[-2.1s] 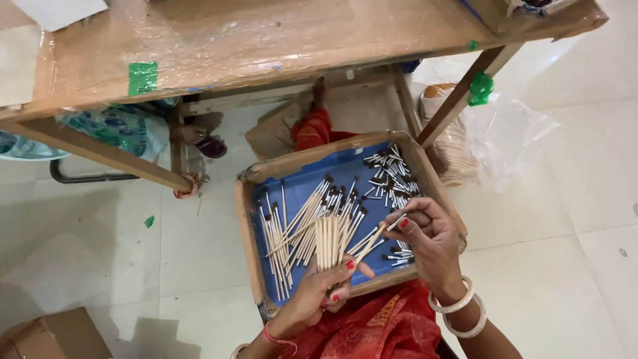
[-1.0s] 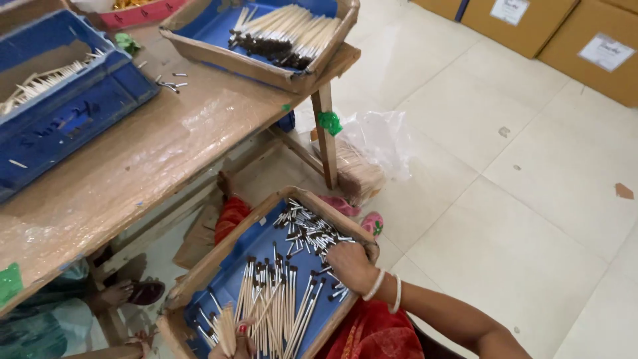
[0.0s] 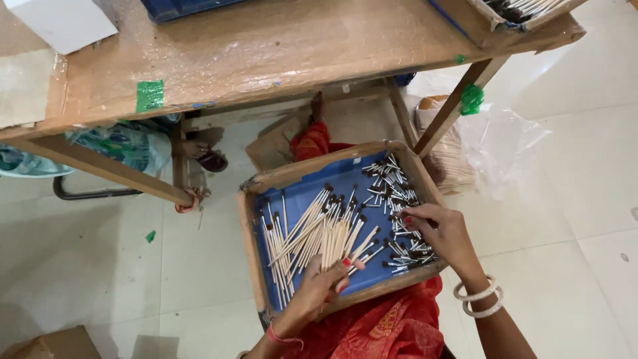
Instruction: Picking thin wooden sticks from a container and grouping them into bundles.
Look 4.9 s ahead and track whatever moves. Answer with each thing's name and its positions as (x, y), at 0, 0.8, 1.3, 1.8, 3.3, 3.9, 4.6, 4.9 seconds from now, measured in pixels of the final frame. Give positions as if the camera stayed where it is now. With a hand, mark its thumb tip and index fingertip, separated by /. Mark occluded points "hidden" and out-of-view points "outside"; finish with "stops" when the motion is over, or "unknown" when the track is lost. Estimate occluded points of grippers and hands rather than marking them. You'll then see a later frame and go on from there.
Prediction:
bundle of thin wooden sticks: (333, 249) (343, 264) (323, 249) (332, 255) (299, 246) (330, 248) (340, 252) (339, 253)
brush head with metal ferrule: (402, 214) (387, 232) hidden hidden hidden hidden hidden hidden
brush head with metal ferrule: hidden hidden hidden hidden hidden (404, 213) (395, 226) (393, 226)
left hand: (347, 258)/(358, 268) (353, 269)/(359, 267) (319, 262)/(323, 239) (352, 265)/(366, 280) (313, 257)/(324, 253) (342, 257)/(352, 271) (356, 264)/(364, 280) (357, 265)/(362, 278)
right hand: (412, 218)/(406, 210) (396, 227)/(392, 218) (411, 230)/(405, 228) (404, 223)/(396, 221) (396, 231)/(397, 229) (405, 217)/(404, 210) (401, 227)/(401, 214) (403, 224)/(402, 214)

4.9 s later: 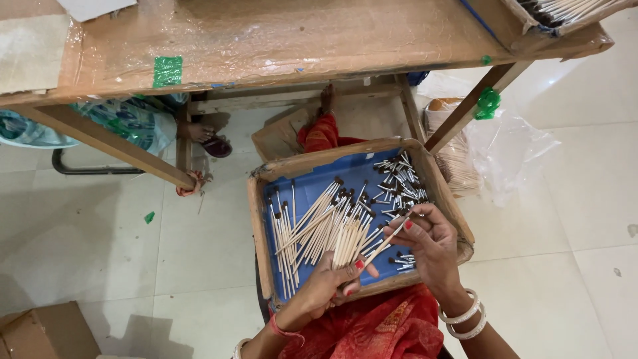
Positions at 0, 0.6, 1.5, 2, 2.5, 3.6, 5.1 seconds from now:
bundle of thin wooden sticks: (347, 246) (328, 226) (343, 242) (345, 242) (343, 240) (329, 228) (353, 235)
left hand: (364, 260)/(367, 273) (313, 243)/(319, 219) (356, 248)/(363, 271) (357, 250)/(356, 259) (355, 251)/(350, 251) (343, 249)/(351, 244) (364, 249)/(369, 266)
right hand: (413, 223)/(412, 213) (371, 213)/(371, 203) (404, 208)/(403, 205) (400, 211)/(399, 210) (396, 212)/(392, 212) (404, 229)/(406, 227) (388, 227)/(388, 228)

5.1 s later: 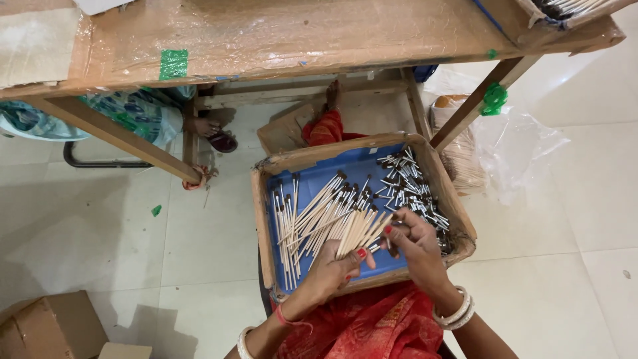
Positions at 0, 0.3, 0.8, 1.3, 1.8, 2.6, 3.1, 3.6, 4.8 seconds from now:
bundle of thin wooden sticks: (354, 235) (356, 240) (364, 244) (338, 235) (352, 243) (352, 236) (351, 241) (357, 245) (327, 234)
brush head with metal ferrule: (392, 221) (406, 213) (399, 214) hidden hidden hidden hidden hidden hidden
brush head with metal ferrule: hidden hidden hidden hidden (403, 218) (390, 226) (402, 221) (398, 215) hidden
left hand: (365, 250)/(369, 266) (366, 254)/(368, 273) (357, 258)/(364, 263) (336, 247)/(344, 243) (361, 253)/(370, 272) (365, 251)/(368, 266) (367, 256)/(368, 273) (362, 258)/(364, 266) (334, 250)/(341, 248)
right hand: (389, 227)/(389, 229) (412, 212)/(407, 215) (399, 217)/(397, 218) (382, 232)/(379, 216) (407, 214)/(400, 214) (382, 232)/(376, 232) (402, 221)/(394, 222) (396, 218)/(389, 222) (416, 235)/(414, 232)

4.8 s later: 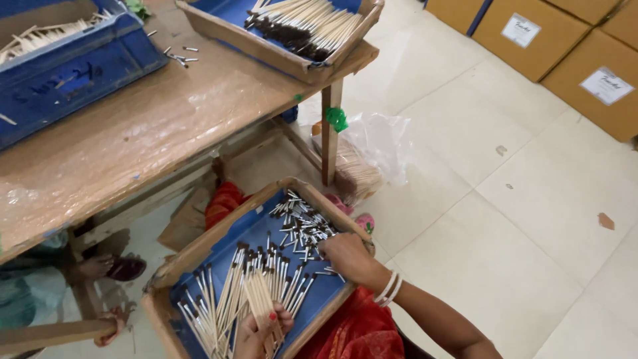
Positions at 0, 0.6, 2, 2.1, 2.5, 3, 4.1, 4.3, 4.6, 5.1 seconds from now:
bundle of thin wooden sticks: (260, 301) (279, 294) (281, 296) (283, 296) (269, 300) (263, 290) (270, 295) (276, 301) (285, 301) (286, 299)
brush head with metal ferrule: hidden (306, 255) (299, 274) (302, 275) hidden hidden hidden hidden hidden hidden
brush head with metal ferrule: hidden hidden hidden hidden hidden hidden hidden (314, 254) (308, 254) (303, 261)
left hand: (274, 314)/(281, 306) (279, 311)/(290, 310) (274, 317)/(287, 311) (275, 318)/(287, 308) (251, 326)/(252, 317) (266, 308)/(276, 308) (279, 311)/(290, 315) (281, 315)/(291, 323) (285, 315)/(294, 325) (279, 320)/(287, 319)
right hand: (333, 258)/(331, 256) (320, 252)/(307, 249) (314, 268)/(299, 264) (313, 269)/(299, 267) (310, 269)/(295, 264) (314, 253)/(300, 241) (331, 263)/(325, 255) (321, 259)/(312, 251) (310, 253)/(307, 247) (306, 264)/(305, 261)

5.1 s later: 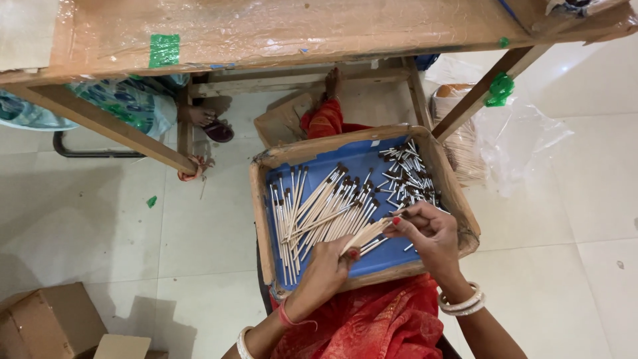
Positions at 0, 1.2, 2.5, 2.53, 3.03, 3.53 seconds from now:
bundle of thin wooden sticks: (363, 238) (361, 234) (321, 207) (319, 205) (347, 227) (356, 232)
brush head with metal ferrule: hidden hidden hidden hidden (405, 221) (411, 208)
left hand: (348, 252)/(356, 255) (353, 249)/(359, 262) (325, 220)/(331, 226) (324, 218)/(331, 229) (347, 240)/(357, 250) (360, 245)/(362, 261)
right hand: (401, 219)/(399, 215) (407, 216)/(405, 209) (401, 223)/(400, 210) (403, 226)/(403, 216) (409, 219)/(410, 212) (419, 202)/(411, 198)

